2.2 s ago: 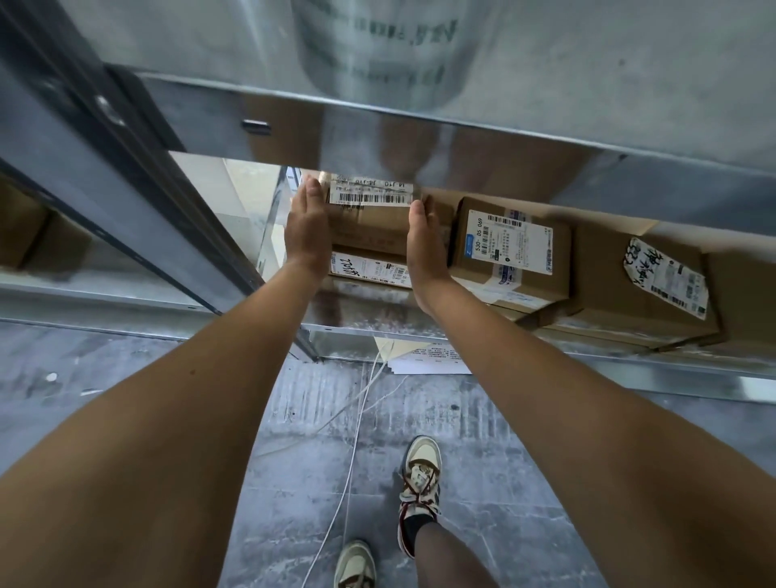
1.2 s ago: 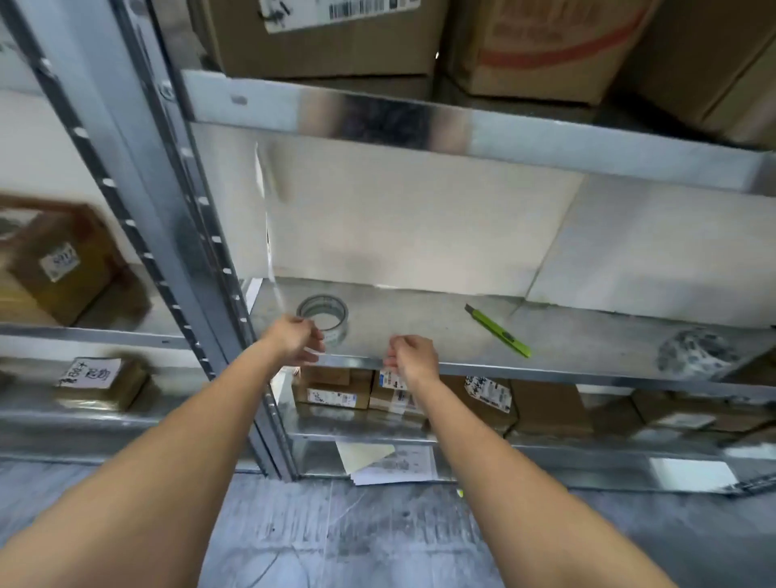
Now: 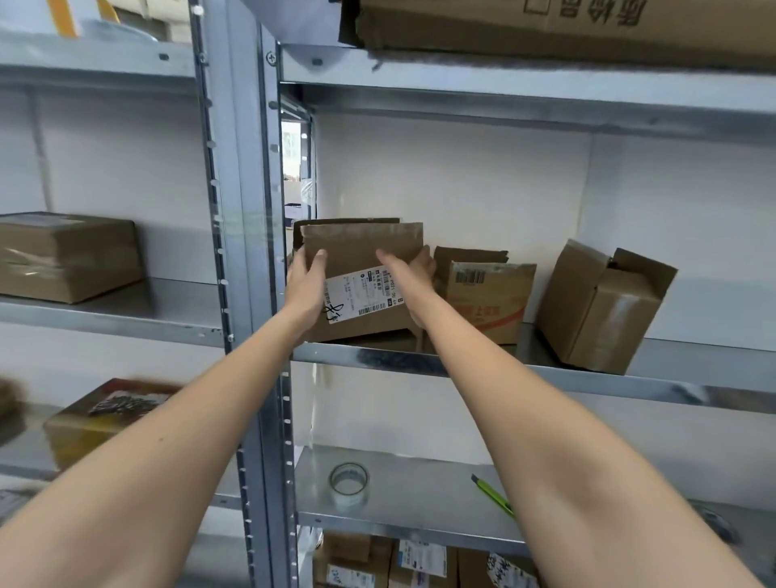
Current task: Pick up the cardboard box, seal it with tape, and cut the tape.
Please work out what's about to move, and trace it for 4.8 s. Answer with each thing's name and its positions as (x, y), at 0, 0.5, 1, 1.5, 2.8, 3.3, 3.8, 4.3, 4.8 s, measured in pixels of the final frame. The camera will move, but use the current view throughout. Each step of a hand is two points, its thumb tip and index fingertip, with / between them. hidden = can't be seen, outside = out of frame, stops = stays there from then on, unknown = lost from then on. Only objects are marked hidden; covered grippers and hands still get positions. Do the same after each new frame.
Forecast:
cardboard box with scribbled white shipping label: (360, 279) (374, 293) (388, 389) (390, 517) (421, 477) (416, 481) (421, 474) (423, 474) (427, 469)
roll of clear tape with white core: (349, 483) (349, 483) (349, 483) (349, 483) (349, 483) (349, 483) (352, 462) (436, 431) (436, 435)
left hand: (317, 248)/(305, 243) (285, 258)/(303, 264) (248, 377)/(263, 357) (270, 508)/(288, 472) (391, 452)/(386, 443) (382, 468)/(370, 452) (356, 465)/(358, 456) (441, 444)/(431, 430) (440, 451)/(431, 440)
right hand: (377, 248)/(426, 247) (396, 274)/(430, 268) (398, 418)/(424, 396) (400, 560)/(425, 522) (460, 452)/(467, 455) (465, 466)/(447, 433) (459, 451)/(441, 444) (457, 458)/(445, 446) (442, 400)/(437, 418)

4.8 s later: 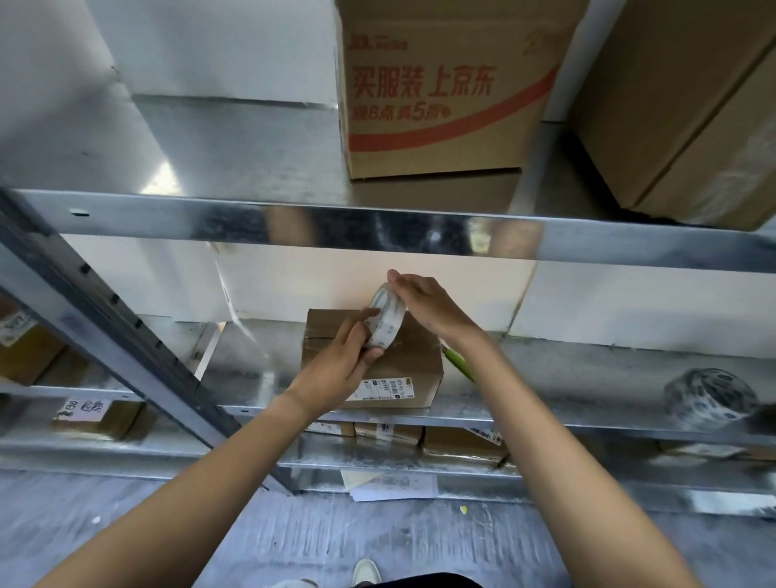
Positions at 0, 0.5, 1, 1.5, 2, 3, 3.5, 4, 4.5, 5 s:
roll of clear tape with white core: (384, 316) (380, 312) (377, 309) (374, 319) (366, 316) (381, 321) (390, 321) stops
left hand: (382, 347)/(374, 325) (378, 336)/(376, 301) (375, 330)/(381, 300) (371, 332)/(363, 312) (353, 311)/(348, 309) (351, 320)/(362, 292) (362, 319)/(373, 289) (359, 320)/(372, 293) (360, 319)/(371, 288) (363, 323)/(360, 315)
right hand: (388, 272)/(385, 295) (377, 295)/(382, 275) (384, 307)/(380, 295) (414, 295)/(405, 301) (420, 312)/(427, 322) (444, 342)/(451, 339) (444, 343)/(445, 341) (442, 397)/(433, 384) (408, 348)/(425, 339) (411, 354)/(431, 316)

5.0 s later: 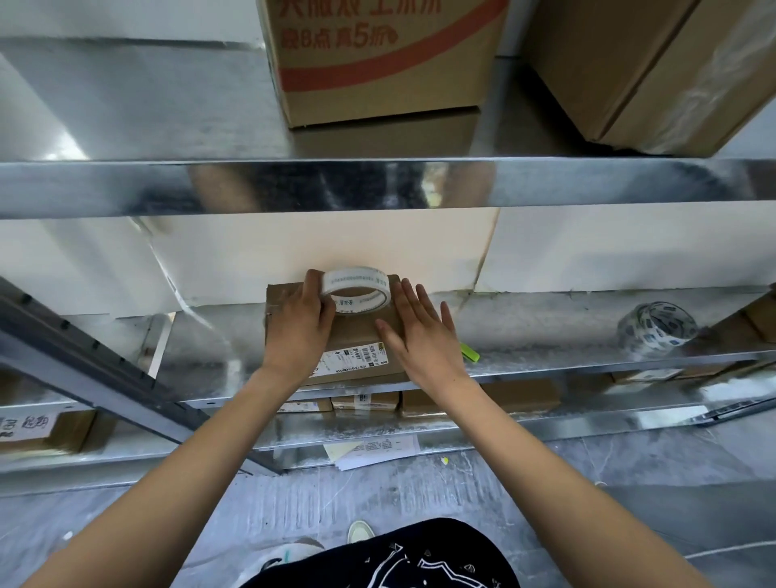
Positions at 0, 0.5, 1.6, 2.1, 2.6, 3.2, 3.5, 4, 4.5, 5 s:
cardboard box with scribbled white shipping label: (341, 331) (342, 332) (337, 334) (335, 331) (328, 324) (338, 322) (338, 323) (337, 320) (307, 309) (308, 306)
roll of clear tape with white core: (355, 290) (308, 292) (245, 301) (237, 330) (241, 334) (246, 336) (243, 333) (226, 321) (226, 270) (294, 249)
left hand: (327, 295)/(322, 287) (274, 303)/(276, 269) (204, 317)/(232, 285) (195, 344)/(228, 313) (223, 355)/(244, 312) (220, 364)/(240, 319) (216, 340)/(210, 283) (248, 319)/(294, 336) (232, 275)/(245, 292) (257, 241)/(253, 244)
right hand: (381, 322)/(396, 281) (365, 324)/(392, 281) (326, 339)/(372, 285) (326, 338)/(371, 284) (311, 337)/(364, 282) (247, 359)/(273, 282) (242, 354)/(261, 285) (254, 348)/(303, 275) (253, 304)/(297, 246) (313, 277)/(338, 232)

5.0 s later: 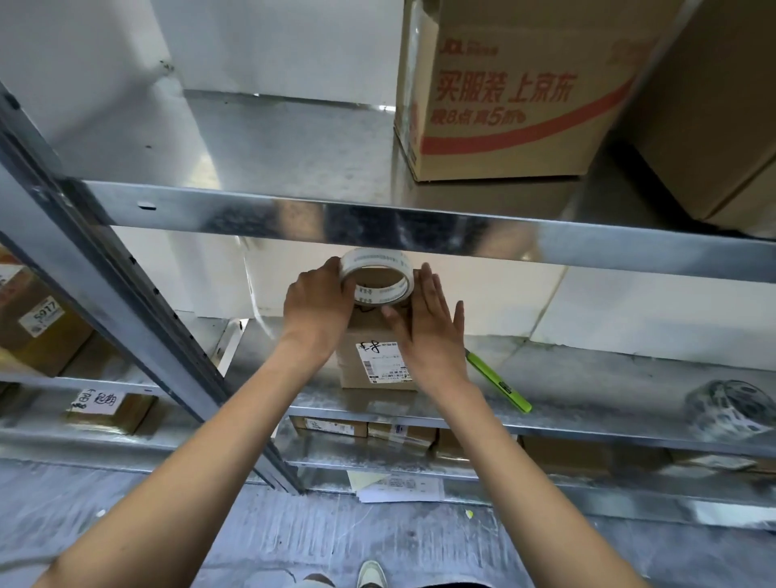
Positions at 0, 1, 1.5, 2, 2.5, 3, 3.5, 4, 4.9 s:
cardboard box with scribbled white shipping label: (381, 331) (391, 328) (390, 329) (390, 327) (366, 351) (392, 367) stops
roll of clear tape with white core: (376, 278) (369, 274) (319, 276) (309, 302) (374, 279) (449, 323) (426, 323) (362, 338) (315, 343)
left hand: (347, 267)/(340, 269) (350, 271)/(341, 280) (290, 276)/(292, 278) (323, 308)/(336, 320) (377, 277)/(356, 300) (427, 327)/(411, 315) (404, 332)/(392, 326) (338, 336)/(333, 339) (261, 339)/(316, 297)
right hand: (391, 305)/(417, 267) (345, 334)/(404, 275) (341, 323)/(409, 272) (339, 324)/(393, 271) (406, 326)/(428, 301) (448, 352)/(448, 339) (445, 355)/(441, 335) (437, 359)/(445, 327) (436, 353)/(443, 326)

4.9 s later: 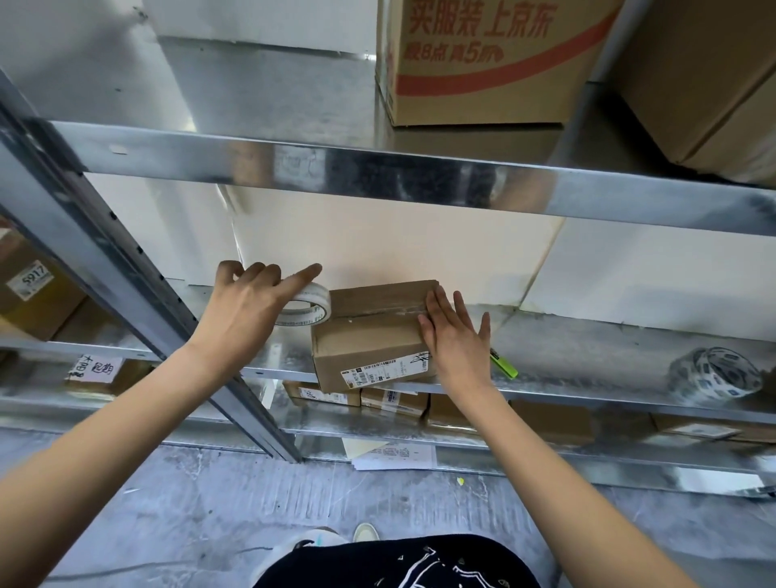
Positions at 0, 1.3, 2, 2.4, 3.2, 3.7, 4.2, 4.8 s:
cardboard box with scribbled white shipping label: (378, 335) (373, 331) (391, 327) (359, 305) (403, 312) (404, 305) (379, 306) (380, 310)
roll of clear tape with white core: (301, 304) (284, 334) (290, 324) (302, 265) (397, 248) (365, 255) (343, 264) (301, 332)
left hand: (247, 299)/(300, 258) (263, 326)/(300, 286) (318, 320)/(335, 339) (286, 279)/(286, 292) (372, 257)/(363, 260) (349, 266)/(349, 263) (327, 271)/(317, 279) (295, 349)/(281, 353)
right hand: (422, 317)/(431, 292) (287, 340)/(301, 293) (323, 340)/(372, 282) (384, 270)/(403, 256) (398, 287)/(431, 247) (378, 299)/(429, 247) (346, 311)/(386, 254) (349, 314)/(391, 251)

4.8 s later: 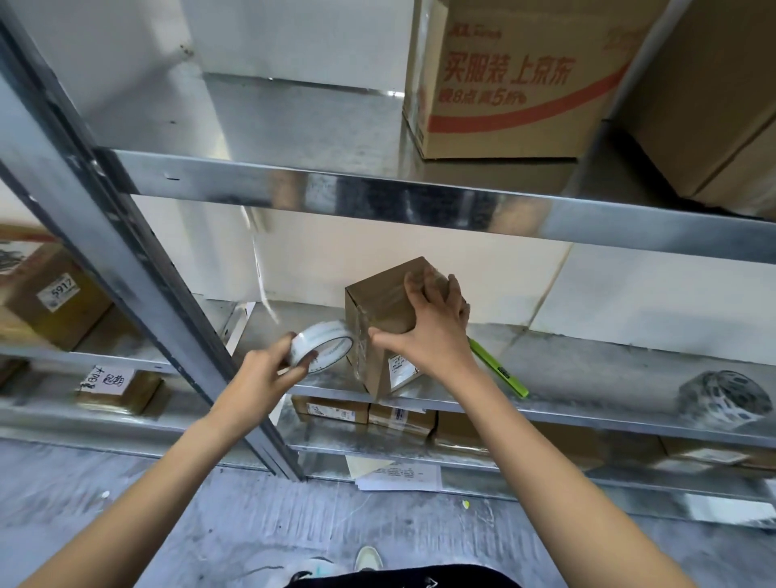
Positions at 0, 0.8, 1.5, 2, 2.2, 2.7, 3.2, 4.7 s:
roll of clear tape with white core: (321, 347) (367, 385) (377, 387) (373, 388) (367, 396) (368, 409) (370, 403) (347, 416)
green utility knife: (498, 369) (498, 369) (490, 359) (488, 322) (448, 307) (396, 313) (398, 314) (435, 373)
left hand: (315, 363)/(301, 367) (396, 364)/(393, 309) (401, 370)/(388, 306) (400, 365)/(382, 304) (399, 364)/(380, 301) (387, 367)/(355, 309) (384, 363)/(371, 350) (354, 377)/(349, 384)
right hand: (369, 331)/(408, 271) (403, 338)/(392, 267) (494, 374)/(510, 374) (493, 341)/(490, 339) (448, 326)/(440, 321) (391, 321)/(402, 291) (400, 320)/(404, 289) (444, 372)/(443, 385)

